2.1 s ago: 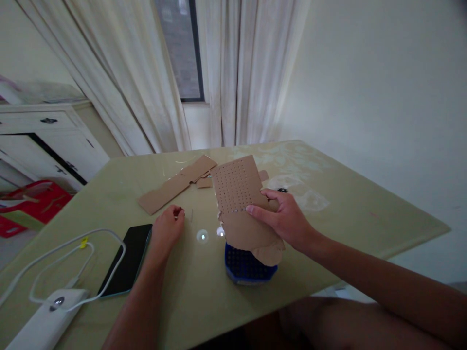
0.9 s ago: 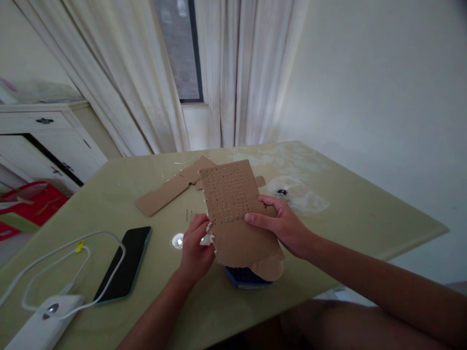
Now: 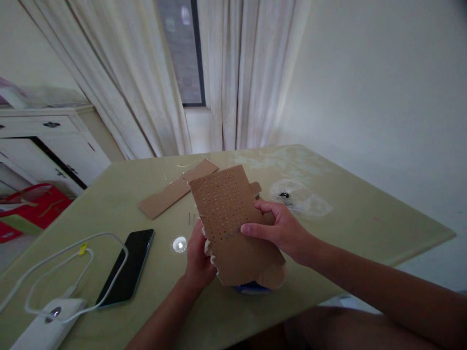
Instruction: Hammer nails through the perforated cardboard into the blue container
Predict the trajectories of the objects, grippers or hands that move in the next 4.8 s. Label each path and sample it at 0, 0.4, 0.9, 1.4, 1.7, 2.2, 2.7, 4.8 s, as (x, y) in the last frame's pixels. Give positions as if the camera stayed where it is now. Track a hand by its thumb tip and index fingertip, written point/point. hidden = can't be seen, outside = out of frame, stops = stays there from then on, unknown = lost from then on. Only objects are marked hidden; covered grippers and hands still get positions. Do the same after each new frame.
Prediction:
perforated cardboard sheet: (232, 227) (232, 227) (238, 220) (240, 222) (241, 222) (247, 214) (247, 216) (231, 234)
small metal nail: hidden hidden hidden (230, 227) (226, 230) (184, 212) (183, 219) (185, 215)
right hand: (241, 230)/(238, 213) (241, 229)/(237, 215) (243, 222)/(244, 212) (240, 226)/(247, 220) (241, 223)/(246, 217) (250, 213)/(253, 209) (250, 215)/(253, 210) (243, 229)/(240, 217)

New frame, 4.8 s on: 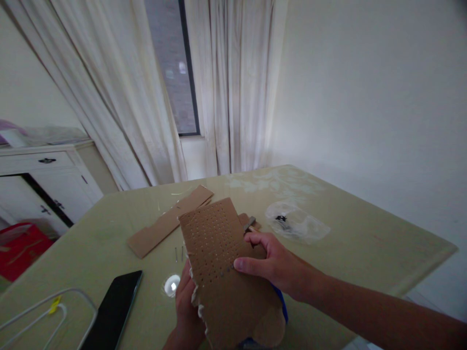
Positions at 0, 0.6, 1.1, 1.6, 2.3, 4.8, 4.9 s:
perforated cardboard sheet: (225, 272) (220, 268) (232, 252) (224, 256) (238, 249) (218, 272) (218, 271)
small metal nail: hidden hidden hidden (223, 263) (181, 244) hidden hidden
right hand: (234, 267)/(233, 250) (230, 275)/(230, 254) (237, 255)/(241, 240) (231, 262)/(237, 255) (239, 249)/(243, 241) (230, 284)/(233, 269) (229, 281)/(232, 266)

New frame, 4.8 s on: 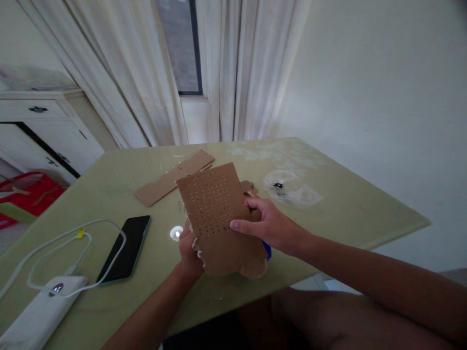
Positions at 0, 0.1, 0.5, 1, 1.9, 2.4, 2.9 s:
perforated cardboard sheet: (219, 219) (219, 218) (231, 211) (227, 215) (230, 219) (239, 203) (241, 204)
small metal nail: hidden hidden hidden (229, 222) (231, 222) (187, 199) (177, 206)
left hand: (213, 224)/(207, 240) (210, 221)/(210, 233) (207, 214)/(207, 202) (221, 228)/(226, 229) (213, 230)/(221, 232) (180, 193)/(178, 188) (174, 201)/(174, 202)
right hand: (230, 225)/(233, 216) (230, 223)/(232, 214) (233, 215)/(238, 210) (230, 222)/(238, 218) (230, 222)/(240, 221) (241, 205)/(246, 204) (243, 203)/(246, 201)

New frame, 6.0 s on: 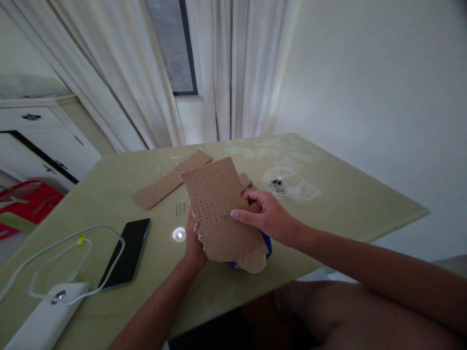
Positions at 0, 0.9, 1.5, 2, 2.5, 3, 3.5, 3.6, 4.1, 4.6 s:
perforated cardboard sheet: (223, 212) (226, 214) (233, 208) (232, 208) (220, 214) (211, 223) (221, 217) (229, 213) (225, 219) (234, 204)
small metal nail: hidden (199, 209) (173, 207) (175, 209) (172, 211) (172, 211) (172, 211) (172, 211) (172, 211) hidden
small metal nail: hidden hidden hidden hidden hidden hidden hidden hidden (231, 224) (189, 201)
right hand: (230, 214)/(237, 210) (229, 212)/(239, 210) (238, 204)/(245, 201) (238, 205)/(245, 201) (235, 214)/(238, 207) (230, 227)/(238, 215) (233, 220)/(243, 215) (236, 214)/(245, 209) (232, 223)/(240, 215) (240, 202)/(249, 201)

